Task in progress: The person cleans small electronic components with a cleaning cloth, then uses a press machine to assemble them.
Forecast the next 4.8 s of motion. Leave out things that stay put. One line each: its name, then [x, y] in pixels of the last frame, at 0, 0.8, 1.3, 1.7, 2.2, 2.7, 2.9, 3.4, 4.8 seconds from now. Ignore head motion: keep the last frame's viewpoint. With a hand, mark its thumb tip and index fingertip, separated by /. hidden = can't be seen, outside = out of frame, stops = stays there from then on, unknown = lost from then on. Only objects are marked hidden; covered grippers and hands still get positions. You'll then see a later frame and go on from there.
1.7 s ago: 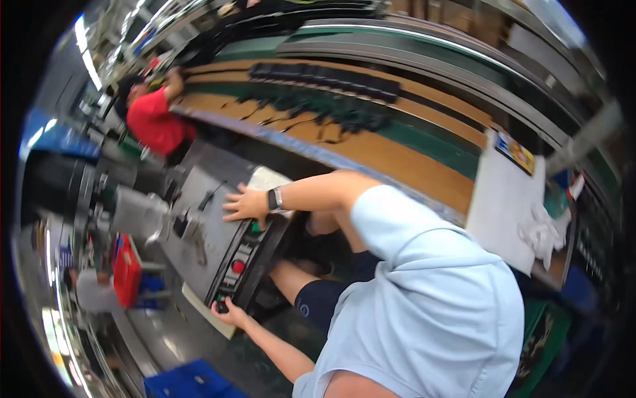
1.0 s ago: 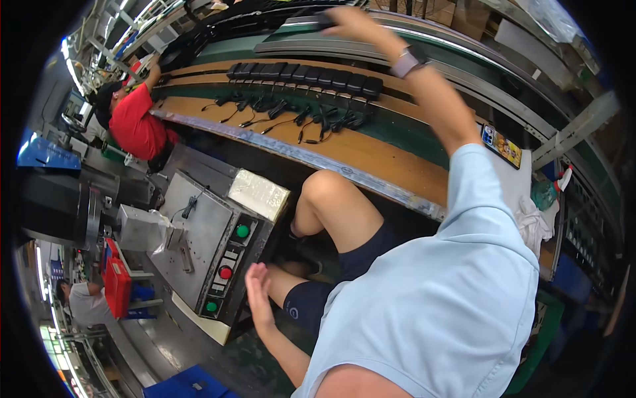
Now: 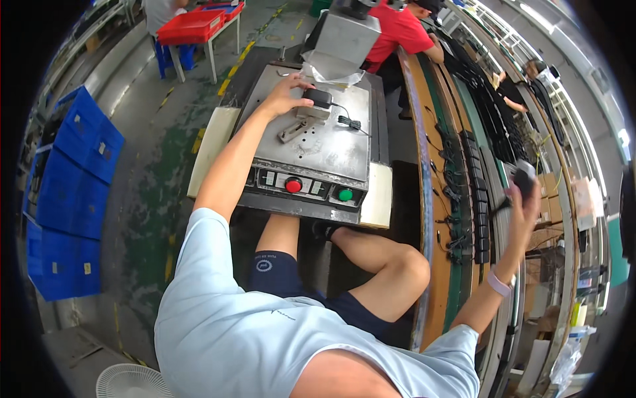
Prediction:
black power adapter with cord: [317, 98] [313, 94] [233, 188] [293, 170] [231, 178] [479, 150] [526, 257] hidden hidden
black power adapter with cord: [523, 184] [369, 96] [314, 97] [317, 96] [317, 96] [317, 96] [317, 96] [317, 96] [253, 171]
black power adapter with cord: [482, 245] [482, 245] [482, 245] [482, 245] [482, 245] [482, 245] [482, 245] [494, 257] [316, 97]
left hand: [309, 106]/[304, 79] [301, 97]/[296, 70] [238, 187]/[233, 175] [302, 171]/[295, 149] [238, 175]/[229, 164] [289, 194]/[295, 173] [269, 240]/[272, 233] [283, 163]/[288, 155] [267, 175]/[259, 155]
right hand: [511, 187]/[523, 168] [365, 103]/[373, 90] [317, 131]/[315, 92] [293, 213]/[293, 159] [335, 193]/[338, 150] [462, 162]/[470, 153] [519, 260]/[521, 261] [483, 253]/[496, 257] [324, 202]/[327, 154]

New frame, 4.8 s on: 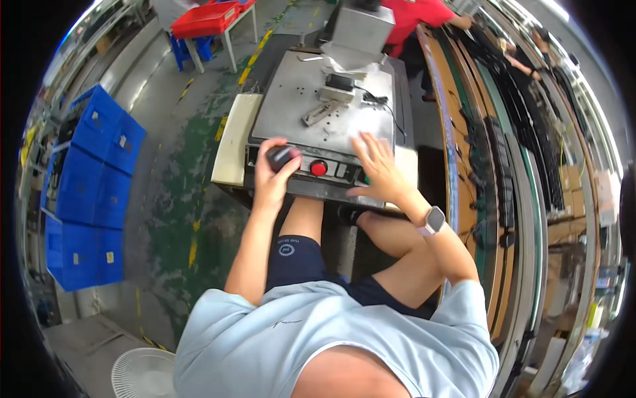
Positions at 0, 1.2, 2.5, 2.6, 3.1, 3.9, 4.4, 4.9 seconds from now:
black power adapter with cord: [341, 83] [332, 78] [359, 149] [420, 138] hidden hidden hidden hidden
black power adapter with cord: [507, 221] [584, 209] [344, 89] [342, 88] [335, 85] [326, 81] [253, 175] [390, 138]
black power adapter with cord: [507, 207] [507, 207] [507, 207] [507, 207] [507, 207] [416, 92] [332, 82] hidden
left hand: [295, 161]/[286, 142] [331, 85]/[322, 69] [360, 152]/[358, 127] [351, 172]/[354, 139] [295, 208]/[302, 204] [312, 86]/[311, 60] [265, 175]/[255, 161] [351, 151]/[359, 126]
right hand: [353, 187]/[354, 139] [564, 204]/[581, 192] [355, 175]/[354, 163] [416, 160]/[423, 147] [513, 219]/[524, 228] [413, 104]/[419, 89] [351, 135]/[339, 94] [388, 160]/[390, 152]

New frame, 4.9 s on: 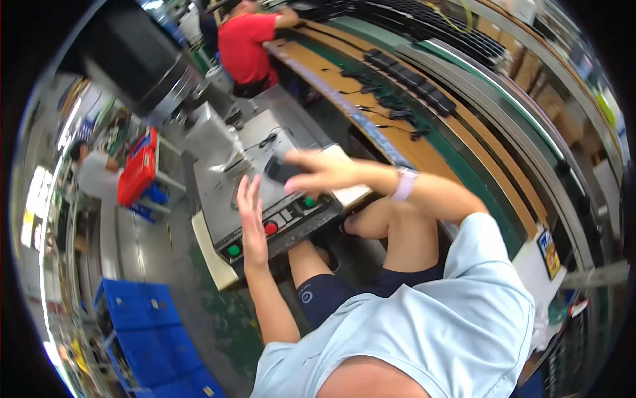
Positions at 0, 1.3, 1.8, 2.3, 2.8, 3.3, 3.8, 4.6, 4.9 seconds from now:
black power adapter with cord: hidden [232, 148] [240, 262] [276, 209] hidden hidden hidden hidden hidden
black power adapter with cord: [446, 107] [303, 94] [225, 161] stops
black power adapter with cord: [435, 99] [435, 99] [435, 99] [435, 99] [435, 99] [447, 81] [291, 202] [312, 254] [310, 261]
left hand: [255, 212]/[255, 184] [229, 160]/[213, 142] [244, 254]/[233, 247] [278, 223]/[269, 205] [306, 278]/[309, 271] [308, 268]/[308, 252] [294, 213]/[269, 185] [329, 255]/[304, 237] [325, 264]/[302, 249]
right hand: [292, 188]/[293, 177] [317, 105]/[305, 84] [245, 166]/[223, 154] [286, 236]/[277, 220] [508, 103]/[516, 101] [437, 88]/[445, 74] [313, 200]/[275, 166] [332, 247]/[313, 233] [332, 264]/[319, 243]

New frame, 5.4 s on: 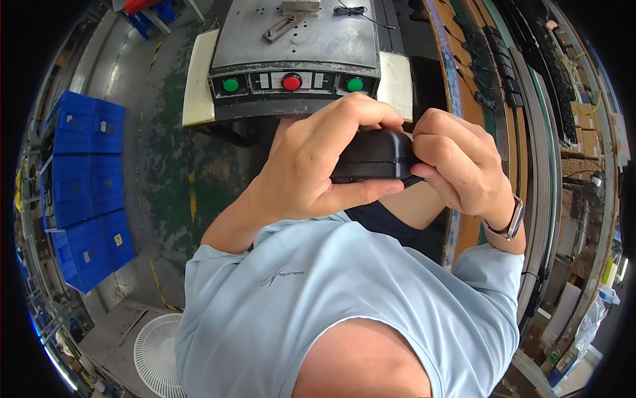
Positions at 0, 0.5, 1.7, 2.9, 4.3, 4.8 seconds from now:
black power adapter with cord: outside outside outside [230, 102] hidden hidden
black power adapter with cord: [373, 156] [369, 186] [336, 109] outside outside outside
black power adapter with cord: [515, 99] [515, 99] [515, 99] hidden [510, 116] [556, 147]
left hand: [392, 182]/[398, 128] [380, 201]/[389, 152] [356, 122]/[341, 98] [241, 102]/[228, 90] [333, 166]/[341, 152] [372, 156]/[390, 136]
right hand: [404, 167]/[415, 155] [405, 187]/[417, 187] [358, 129]/[353, 100] [326, 29]/outside [503, 123]/[517, 134] [541, 136]/[563, 128]

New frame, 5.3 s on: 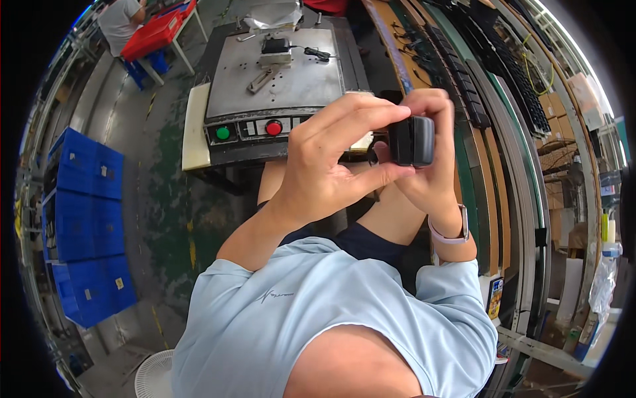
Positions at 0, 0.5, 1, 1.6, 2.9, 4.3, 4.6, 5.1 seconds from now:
black power adapter with cord: [411, 140] [410, 156] [388, 129] [406, 136] [381, 133] [380, 190] [374, 177] [331, 128]
left hand: [403, 171]/[405, 118] [390, 189]/[405, 130] [400, 165]/[390, 97] [381, 177]/[365, 100] [324, 113]/[331, 88] [381, 220]/[371, 165] [369, 193]/[368, 154] [332, 148]/[342, 117]
right hand: [377, 156]/[406, 109] [372, 171]/[410, 120] [362, 159]/[383, 103] [361, 172]/[384, 128] [368, 177]/[372, 131] [374, 203]/[382, 171] [363, 189]/[371, 153] [345, 141]/[335, 128]

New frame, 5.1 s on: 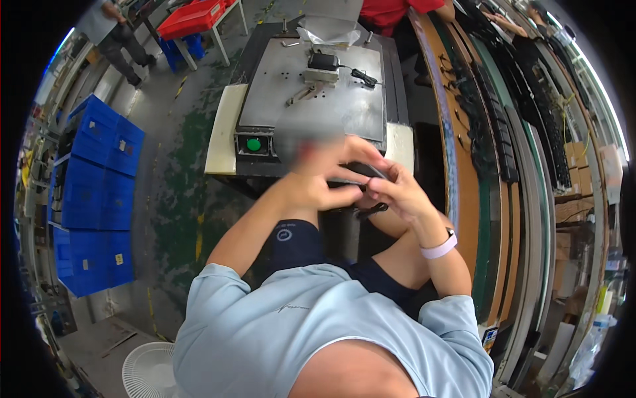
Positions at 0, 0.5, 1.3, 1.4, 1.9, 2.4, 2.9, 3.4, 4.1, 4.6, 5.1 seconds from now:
black power adapter with cord: [323, 62] [328, 59] [254, 148] [280, 137] [553, 222] hidden hidden hidden hidden hidden hidden
black power adapter with cord: [366, 174] [412, 67] [324, 63] stops
black power adapter with cord: [510, 174] [510, 174] [510, 174] [510, 174] [510, 174] [506, 162] [577, 222] [441, 238] [426, 241] [425, 237] [416, 230]
left hand: [362, 192]/[378, 163] [315, 66]/[309, 40] [268, 153]/[259, 140] [291, 140]/[289, 122] [318, 209]/[324, 202] [348, 234]/[352, 224] [337, 250]/[342, 241] [409, 236]/[430, 177] [398, 252]/[425, 192] [409, 252]/[420, 197] [404, 244]/[409, 191]
right hand: [374, 183]/[366, 165] [415, 77]/[420, 69] [365, 160]/[351, 116] [324, 171]/[324, 123] [547, 223]/[552, 224] [488, 156]/[502, 166] [538, 183]/[566, 184] [403, 239]/[437, 195] [394, 244]/[425, 202] [399, 245]/[424, 206] [395, 236]/[415, 209]

